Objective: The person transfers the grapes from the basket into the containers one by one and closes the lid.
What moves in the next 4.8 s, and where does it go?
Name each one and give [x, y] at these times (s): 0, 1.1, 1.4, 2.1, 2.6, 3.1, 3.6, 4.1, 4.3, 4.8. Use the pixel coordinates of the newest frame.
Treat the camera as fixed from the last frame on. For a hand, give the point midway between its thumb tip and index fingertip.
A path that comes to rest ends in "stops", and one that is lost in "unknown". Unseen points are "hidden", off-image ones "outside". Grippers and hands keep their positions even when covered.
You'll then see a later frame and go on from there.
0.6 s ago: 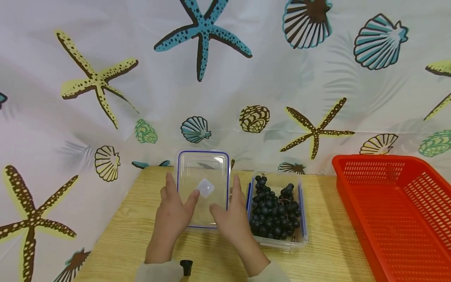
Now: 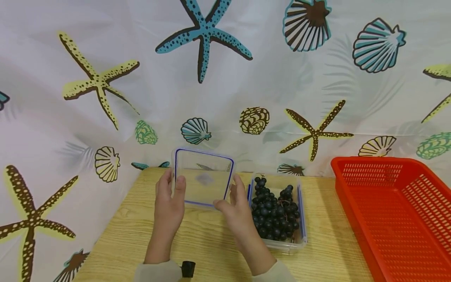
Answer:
clear plastic lid with blue rim: [204, 179] [211, 178] [213, 176] [222, 177] [231, 179] [239, 181] [253, 190] [275, 203] stops
left hand: [171, 169] [179, 168] [181, 173] [188, 176] [198, 177] [204, 179] [216, 183] [241, 195] stops
right hand: [214, 181] [222, 180] [221, 180] [228, 179] [237, 179] [243, 180] [253, 190] [273, 202] stops

